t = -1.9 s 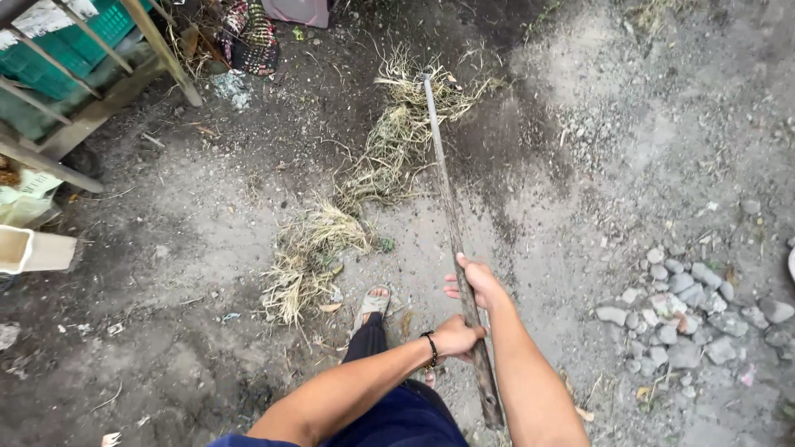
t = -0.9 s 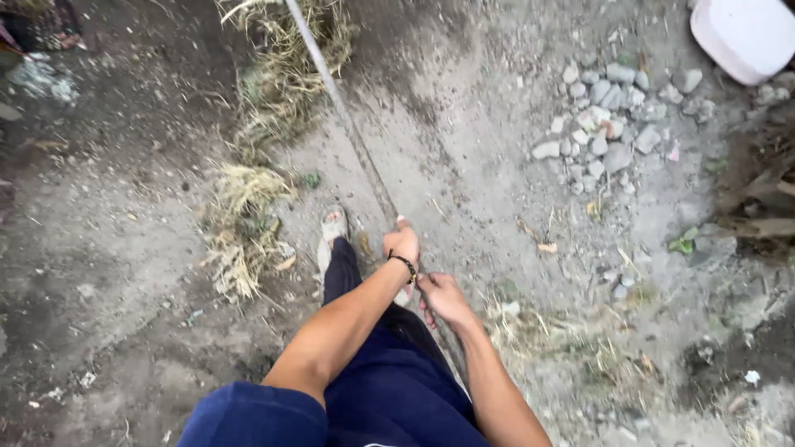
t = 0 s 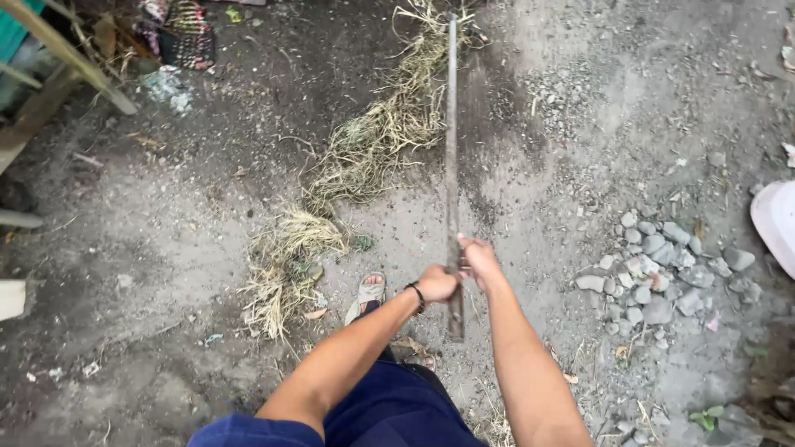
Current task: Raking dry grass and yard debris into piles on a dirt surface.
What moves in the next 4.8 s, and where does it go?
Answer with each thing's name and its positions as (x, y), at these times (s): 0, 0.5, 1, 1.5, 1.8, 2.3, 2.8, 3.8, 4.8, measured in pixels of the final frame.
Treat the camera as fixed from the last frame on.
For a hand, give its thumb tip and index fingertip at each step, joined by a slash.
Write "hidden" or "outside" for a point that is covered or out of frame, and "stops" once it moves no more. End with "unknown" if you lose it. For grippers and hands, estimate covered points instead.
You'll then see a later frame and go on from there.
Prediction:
long-handled rake: (452, 180) (477, 290) (484, 322) (403, 215) (354, 202) (408, 261) (459, 335) (331, 306) (448, 399)
pile of dry grass: (354, 155) (370, 201) (408, 213) (354, 180) (344, 170) (338, 204) (376, 233) (321, 234) (356, 273)
left hand: (471, 280)/(463, 284) (472, 340)/(463, 346) (506, 360)/(496, 378) (439, 245)/(425, 252) (388, 258)/(382, 263) (461, 316)/(455, 319) (469, 364)/(462, 371) (366, 307)/(384, 314) (446, 406)/(459, 411)
right hand: (457, 236)/(459, 241) (483, 332)/(476, 340) (495, 414)/(487, 417) (426, 294)/(423, 289) (396, 285)/(395, 281) (411, 262)/(416, 274) (496, 397)/(498, 411) (379, 368)/(381, 350) (484, 430)/(490, 442)

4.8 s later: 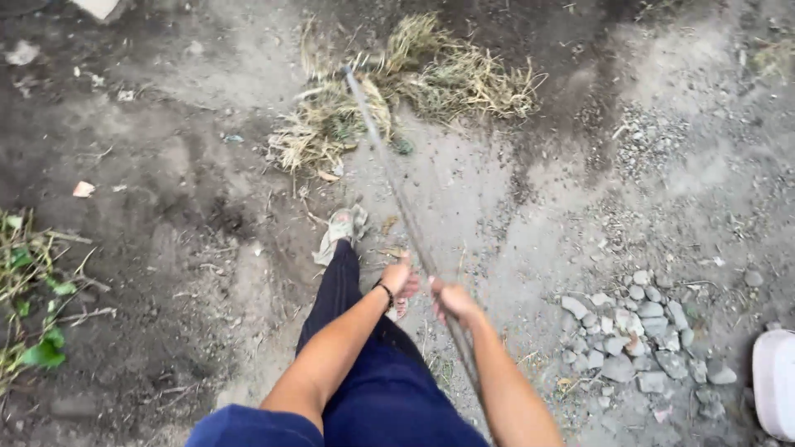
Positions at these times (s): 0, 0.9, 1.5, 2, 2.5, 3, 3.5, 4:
long-handled rake: (416, 242) (433, 156) (425, 194) (418, 264) (386, 305) (449, 229) (442, 193) (437, 257)
pile of dry grass: (410, 84) (424, 64) (422, 56) (408, 107) (404, 138) (421, 121) (421, 121) (406, 122)
left hand: (409, 253)/(413, 273) (446, 200)/(444, 210) (432, 224)/(428, 231) (404, 292)/(399, 312) (383, 342)/(372, 356) (446, 253)/(440, 258) (418, 246)/(413, 246) (415, 331)/(407, 333)
right hand: (431, 284)/(429, 298) (428, 228)/(425, 230) (436, 193)/(443, 195) (417, 286)/(405, 298) (362, 389)/(345, 400) (429, 285)/(412, 294) (432, 253)/(428, 255) (435, 264)/(424, 274)

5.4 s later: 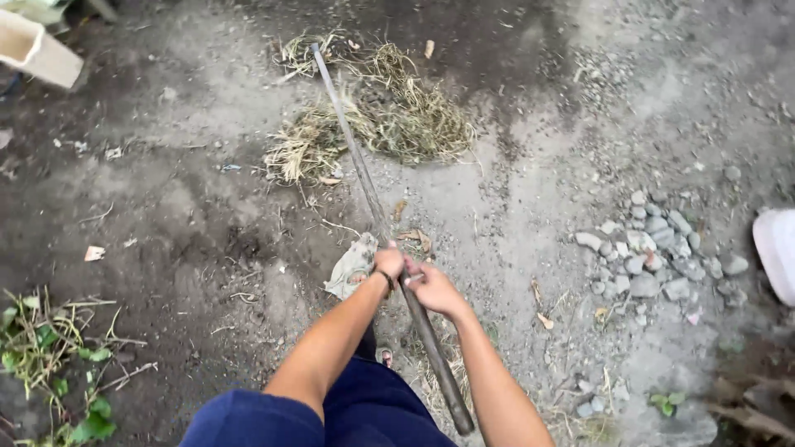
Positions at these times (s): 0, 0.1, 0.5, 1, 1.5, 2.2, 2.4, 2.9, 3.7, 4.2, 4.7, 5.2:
long-handled rake: (383, 230) (381, 238) (393, 244) (427, 325) (436, 374) (339, 315) (351, 326) (398, 352) outside (435, 355) (428, 335) (438, 385)
pile of dry grass: (379, 124) (379, 124) (344, 130) (372, 183) (399, 216) (349, 198) (349, 198) (358, 208) (394, 242) (388, 189) (388, 189) (383, 204)
left hand: (401, 249)/(411, 259) (392, 256)/(403, 266) (428, 269)/(430, 281) (418, 334)/(421, 342) (460, 389)/(476, 409) (357, 324)/(367, 329) (371, 357)/(381, 362) (424, 403)/(432, 413) outside (451, 356)/(465, 375) (445, 372)/(443, 375) outside
right hand: (403, 285)/(402, 276) (412, 273)/(414, 278) (387, 253)/(398, 260) (435, 346)/(436, 351) (470, 437)/(468, 441) (363, 354)/(371, 341) (362, 323)/(371, 315) (409, 367)/(413, 378) outside (456, 429)/(451, 430) (454, 369)/(452, 371) (438, 385)/(437, 387)

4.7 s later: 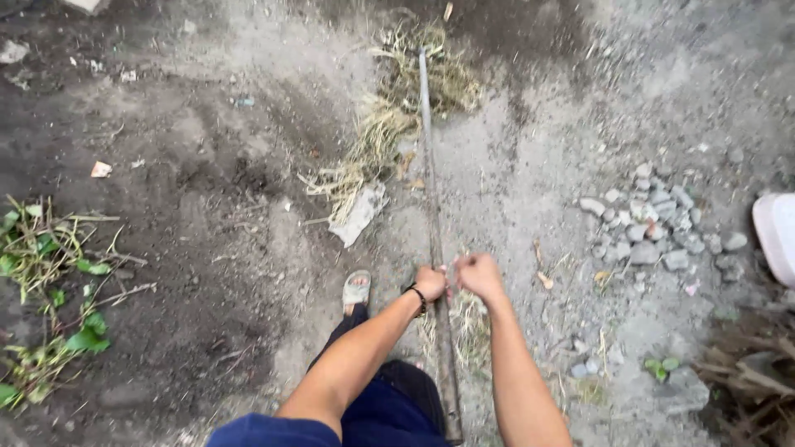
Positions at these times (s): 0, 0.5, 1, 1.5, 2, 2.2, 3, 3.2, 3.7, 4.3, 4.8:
long-handled rake: (435, 236) (441, 284) (425, 364) (438, 350) (431, 274) (438, 280) (448, 406) (448, 433) (438, 411) (378, 388) (400, 417)
pile of dry grass: (400, 106) (395, 129) (408, 195) (398, 167) (398, 167) (407, 175) (424, 274) (419, 292) (394, 202) (394, 202) (372, 296)
left hand: (449, 270)/(446, 278) (453, 337)/(448, 347) (439, 409)/(433, 420) (444, 392)/(442, 416) (439, 296)/(431, 302) (448, 324)/(440, 330) (453, 438)/(439, 437) outside (456, 441)/outside (398, 431)/(400, 425) outside
right hand: (459, 265)/(456, 270) (440, 291)/(438, 297) outside outside (435, 338)/(435, 326) (452, 315)/(450, 315) outside outside outside (391, 383)/(400, 374) (406, 421)/(403, 433)

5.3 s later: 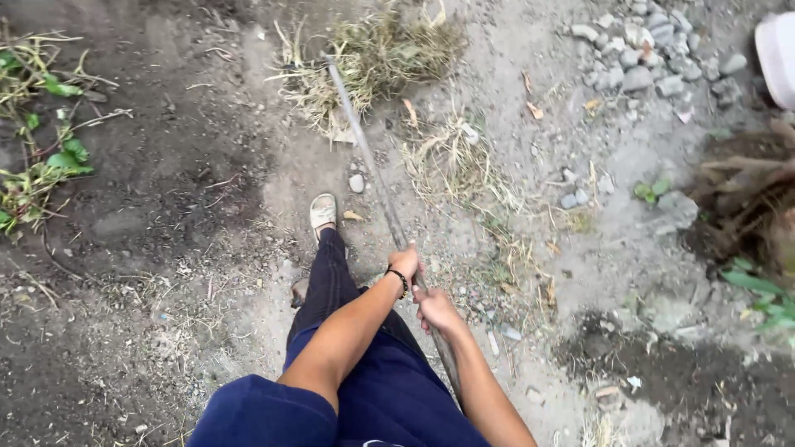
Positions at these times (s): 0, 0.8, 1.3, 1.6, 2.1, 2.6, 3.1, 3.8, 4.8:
long-handled rake: (394, 223) (416, 123) (375, 130) (382, 142) (377, 230) (382, 310) (408, 246) (414, 213) (397, 342)
pile of dry grass: (373, 65) (372, 65) (342, 13) (327, 11) (348, 93) (377, 177) (373, 132) (373, 132) (368, 169)
left hand: (417, 242)/(422, 262) (435, 166)/(424, 169) (392, 179)/(388, 179) (399, 197)/(396, 194) (373, 240)/(369, 253) (394, 367)/(392, 391) (420, 294)/(415, 305) (422, 258)/(413, 266) (411, 376)/(407, 388)
right hand: (415, 287)/(413, 302) (422, 194)/(417, 203) (392, 192)/(388, 195) (379, 171)/(378, 178) (375, 264)/(368, 280) (375, 401)/(360, 420) (399, 327)/(382, 337) (423, 236)/(424, 243) (393, 429)/(381, 443)

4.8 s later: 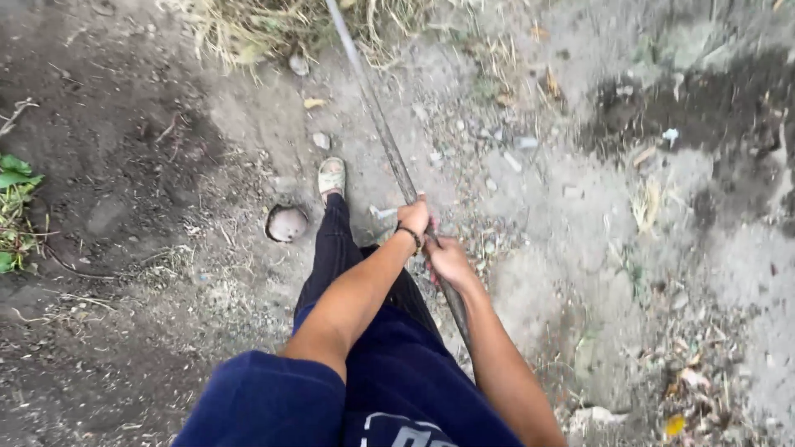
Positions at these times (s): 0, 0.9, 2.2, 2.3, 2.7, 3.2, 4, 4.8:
long-handled rake: (397, 168) (291, 91) (446, 171) (457, 180) (461, 150) (447, 187) (474, 266) (518, 318)
pile of dry grass: (292, 22) outside (350, 40) (359, 42) (379, 51) (346, 83) (370, 166) (458, 235)
left hand: (428, 196)/(431, 212) (330, 96)/(334, 104) (493, 178)/(483, 190) (502, 197)/(495, 206) (512, 174)/(505, 174) (466, 183)/(459, 186) (500, 311)/(503, 316) (556, 344)/(556, 357)
right hand: (427, 238)/(422, 256) (306, 115)/(313, 97) (503, 208)/(511, 224) (523, 221)/(531, 239) (514, 201)/(515, 222) (462, 203)/(465, 206) (474, 271)/(475, 283) (566, 389)/(562, 408)

